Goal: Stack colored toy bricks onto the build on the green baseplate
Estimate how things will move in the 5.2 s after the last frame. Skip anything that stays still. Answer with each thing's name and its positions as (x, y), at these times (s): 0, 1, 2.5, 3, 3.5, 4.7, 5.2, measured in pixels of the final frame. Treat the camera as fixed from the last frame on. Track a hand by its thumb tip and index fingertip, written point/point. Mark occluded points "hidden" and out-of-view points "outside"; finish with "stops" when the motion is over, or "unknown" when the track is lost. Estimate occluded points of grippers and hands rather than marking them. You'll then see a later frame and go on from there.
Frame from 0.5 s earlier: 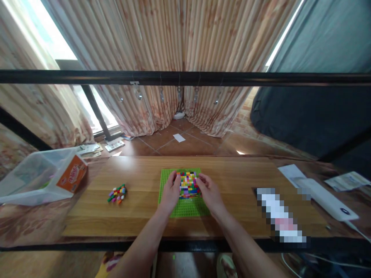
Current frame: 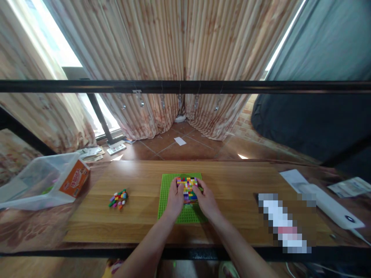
green baseplate with multicolored brick build: (183, 198) (189, 212) (190, 215) (192, 213) (189, 211) stops
left hand: (182, 183)/(181, 179) (189, 190)/(190, 186) (186, 191)/(190, 188) (186, 188)/(190, 185) (194, 193)/(190, 182) (192, 201)/(189, 183) (183, 194)/(179, 182)

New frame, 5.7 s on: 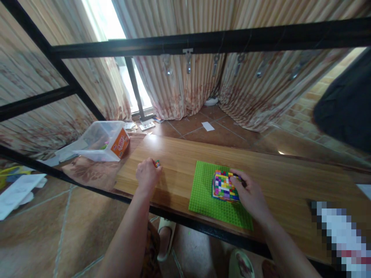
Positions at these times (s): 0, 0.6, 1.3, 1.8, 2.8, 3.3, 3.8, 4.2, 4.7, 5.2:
green toy brick: hidden hidden (206, 162) (235, 173) (228, 169) (220, 168) (217, 169) (216, 168) (219, 170) hidden
pale blue toy brick: hidden hidden (203, 161) (230, 172) (210, 169) (211, 172) (212, 170) (212, 169) (213, 168) (224, 168)
left hand: (159, 166)/(156, 167) (161, 165)/(161, 167) (207, 165)/(204, 164) (236, 177)/(230, 175) (210, 172)/(213, 170) (211, 174)/(219, 170) (212, 176)/(219, 170) (211, 176)/(217, 169) (212, 169)/(216, 170) (219, 170)/(221, 160)
right hand: (232, 177)/(228, 172) (232, 177)/(228, 172) (240, 172)/(236, 168) (234, 177)/(232, 173) (229, 171)/(225, 169) (222, 170)/(218, 168) (221, 169)/(216, 170) (220, 169)/(214, 171) (228, 168)/(221, 165) (227, 169)/(221, 170)

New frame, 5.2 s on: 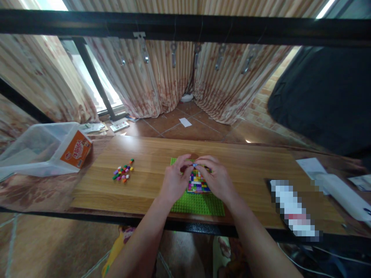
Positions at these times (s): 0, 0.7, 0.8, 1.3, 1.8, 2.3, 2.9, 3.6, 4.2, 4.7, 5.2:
green toy brick: hidden hidden hidden hidden hidden hidden hidden hidden (192, 163) (197, 163) (205, 162)
left hand: (190, 167)/(192, 157) (190, 163)/(192, 158) (190, 163)/(193, 158) (196, 164)/(194, 159) (197, 163)/(195, 159) (199, 162)/(198, 161) (195, 162)/(197, 160) (131, 162)/(132, 163) (190, 165)/(193, 164) (197, 168)/(196, 168) (182, 160)/(181, 162)
right hand: (197, 165)/(192, 166) (197, 165)/(193, 166) (197, 165)/(193, 166) (197, 166)/(192, 166) (197, 166)/(192, 166) (200, 166)/(194, 162) (201, 165)/(194, 163) (201, 166)/(196, 168) (198, 163)/(196, 160) (198, 165)/(196, 166) (206, 162)/(202, 163)

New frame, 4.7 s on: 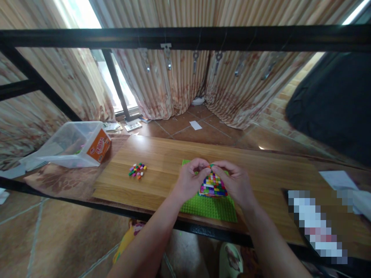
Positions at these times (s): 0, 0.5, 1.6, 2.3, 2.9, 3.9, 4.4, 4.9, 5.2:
orange toy brick: hidden hidden hidden (209, 164) (216, 168) (213, 171) hidden hidden hidden
left hand: (211, 170)/(210, 170) (195, 162)/(194, 163) (201, 168)/(202, 169) (209, 168)/(209, 166) (200, 165)/(202, 165) (202, 168)/(206, 169) (155, 159)/(150, 155) (141, 169)/(145, 167) (142, 167)/(145, 167)
right hand: (212, 168)/(210, 168) (220, 166)/(215, 167) (212, 169)/(209, 171) (213, 166)/(209, 166) (219, 166)/(215, 169) (215, 169)/(211, 172) (226, 168)/(221, 168) stops

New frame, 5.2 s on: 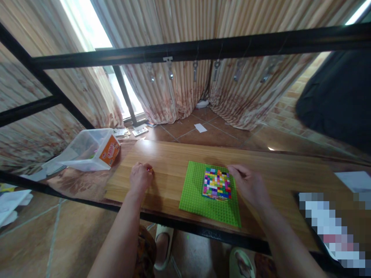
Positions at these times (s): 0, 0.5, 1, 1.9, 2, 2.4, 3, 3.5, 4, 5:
left hand: (150, 170)/(152, 169) (181, 164)/(183, 163) (214, 169)/(218, 166) (205, 167)/(206, 160) (203, 167)/(205, 161) (205, 171)/(208, 164) (207, 173)/(210, 166) (203, 172)/(206, 165) (166, 166)/(167, 162) (177, 165)/(179, 167)
right hand: (230, 168)/(226, 170) (230, 166)/(224, 168) (224, 167)/(218, 164) (227, 167)/(223, 169) (226, 168)/(223, 170) (225, 170)/(220, 172) (223, 171)/(219, 174) (222, 173)/(221, 167) (216, 196)/(217, 166) (224, 176)/(223, 162)

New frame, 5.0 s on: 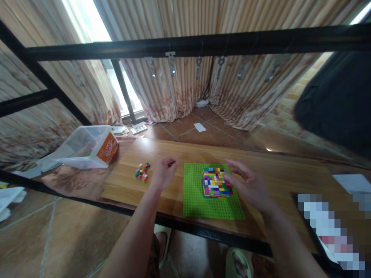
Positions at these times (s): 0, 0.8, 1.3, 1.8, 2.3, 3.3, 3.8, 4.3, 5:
left hand: (176, 164)/(179, 166) (216, 170)/(221, 163) (216, 172)/(223, 163) (214, 172)/(220, 163) (203, 167)/(207, 161) (206, 171)/(210, 168) (206, 171)/(211, 168) (207, 169)/(212, 167) (149, 165)/(149, 160)
right hand: (224, 176)/(223, 162) (220, 170)/(215, 167) (221, 170)/(216, 169) (228, 168)/(222, 167) (224, 168)/(221, 167) (220, 170)/(219, 168) (220, 169)/(219, 168) (226, 172)/(225, 167) (227, 172)/(224, 171)

